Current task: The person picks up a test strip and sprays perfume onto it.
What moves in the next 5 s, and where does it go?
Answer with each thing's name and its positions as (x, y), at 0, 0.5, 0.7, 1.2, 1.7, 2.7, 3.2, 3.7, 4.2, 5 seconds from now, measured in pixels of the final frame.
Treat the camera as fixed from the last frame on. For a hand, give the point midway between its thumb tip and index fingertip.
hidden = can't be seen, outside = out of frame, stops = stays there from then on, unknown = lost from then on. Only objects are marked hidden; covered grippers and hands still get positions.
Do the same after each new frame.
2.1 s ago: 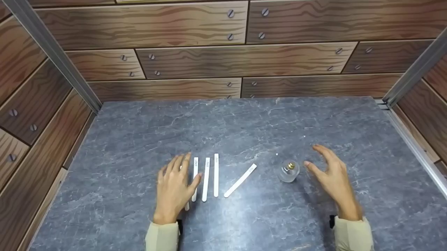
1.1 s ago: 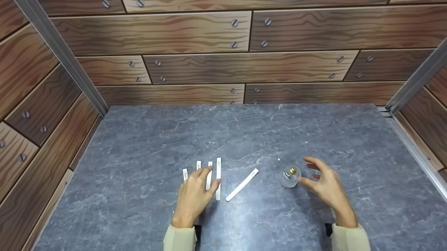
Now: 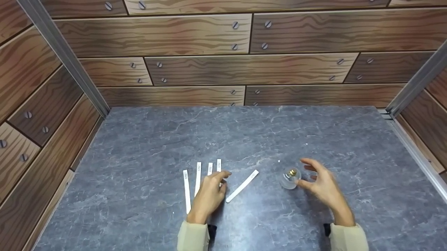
white paper test strip: (242, 186) (242, 186) (242, 186) (242, 186) (243, 185) (244, 185) (244, 184) (244, 183) (249, 179) (250, 177)
left hand: (234, 181) (239, 182) (240, 184) (241, 188) (243, 190) (248, 193) (246, 194) (246, 194) (250, 192) (257, 188)

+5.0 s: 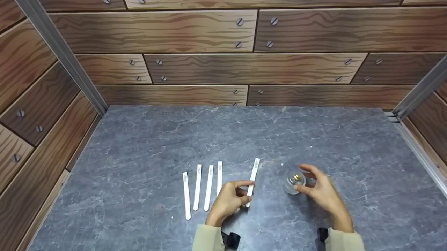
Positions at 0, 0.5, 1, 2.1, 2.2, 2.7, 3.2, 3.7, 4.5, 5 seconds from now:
glass perfume bottle with gold nozzle: (294, 182) (295, 182) (295, 182) (307, 175) (308, 175) (311, 174) (309, 176) (305, 175) (296, 176) (296, 176)
white paper test strip: (252, 182) (253, 182) (253, 182) (255, 183) (255, 182) (254, 182) (256, 182) (257, 183) (260, 183) (261, 183)
right hand: (301, 178) (298, 180) (297, 182) (315, 167) (317, 166) (311, 164) (306, 167) (301, 167) (293, 171) (293, 171)

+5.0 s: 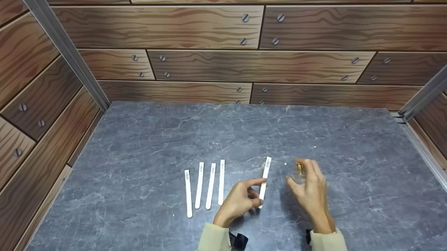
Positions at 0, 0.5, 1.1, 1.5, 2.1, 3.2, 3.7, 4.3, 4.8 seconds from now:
glass perfume bottle with gold nozzle: (300, 176) (301, 176) (301, 176) (301, 176) (302, 175) (313, 173) stops
white paper test strip: (264, 183) (265, 182) (263, 179) (262, 179) (263, 179) (270, 177) (276, 176) (284, 169) (281, 170)
left hand: (270, 193) (270, 193) (268, 190) (268, 189) (267, 189) (277, 191) (283, 188) (289, 184) (286, 179)
right hand: (297, 171) (298, 170) (299, 170) (299, 171) (301, 170) (311, 168) stops

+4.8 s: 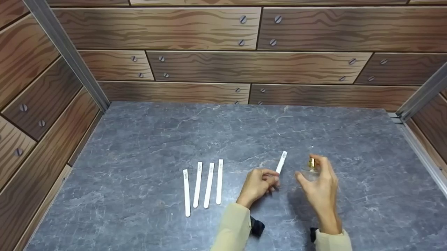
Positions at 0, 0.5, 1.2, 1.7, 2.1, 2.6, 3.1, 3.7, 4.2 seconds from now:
left hand: (283, 179) (276, 181) (254, 176) (240, 180) (233, 181) (228, 183) (226, 186) stops

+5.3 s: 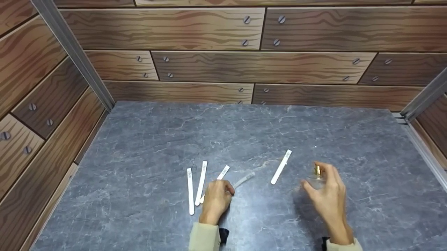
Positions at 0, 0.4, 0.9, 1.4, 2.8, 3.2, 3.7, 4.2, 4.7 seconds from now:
white paper test strip: (239, 183) (238, 178) (245, 179) (254, 179) (270, 185) (271, 185) (273, 186) (271, 184) (270, 182)
left hand: (236, 195) (243, 189) (251, 190) (261, 193) (275, 200) (277, 200) (279, 200) (278, 198) (277, 197)

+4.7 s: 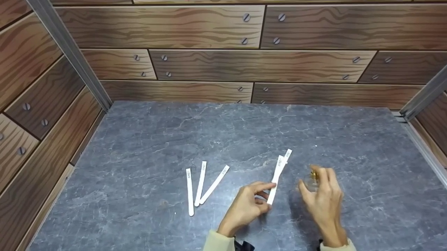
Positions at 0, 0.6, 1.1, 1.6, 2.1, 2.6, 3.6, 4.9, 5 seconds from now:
glass perfume bottle with gold nozzle: (314, 183) (315, 183) (315, 183) (320, 182) stops
white paper test strip: (275, 181) (276, 182) (276, 183) (268, 180) (266, 175) (268, 172) (268, 168) (269, 160) (269, 160)
left hand: (278, 197) (279, 197) (279, 199) (273, 195) (272, 190) (273, 186) (273, 179) (259, 179) (258, 180)
right hand: (310, 176) (311, 176) (312, 176) (317, 175) stops

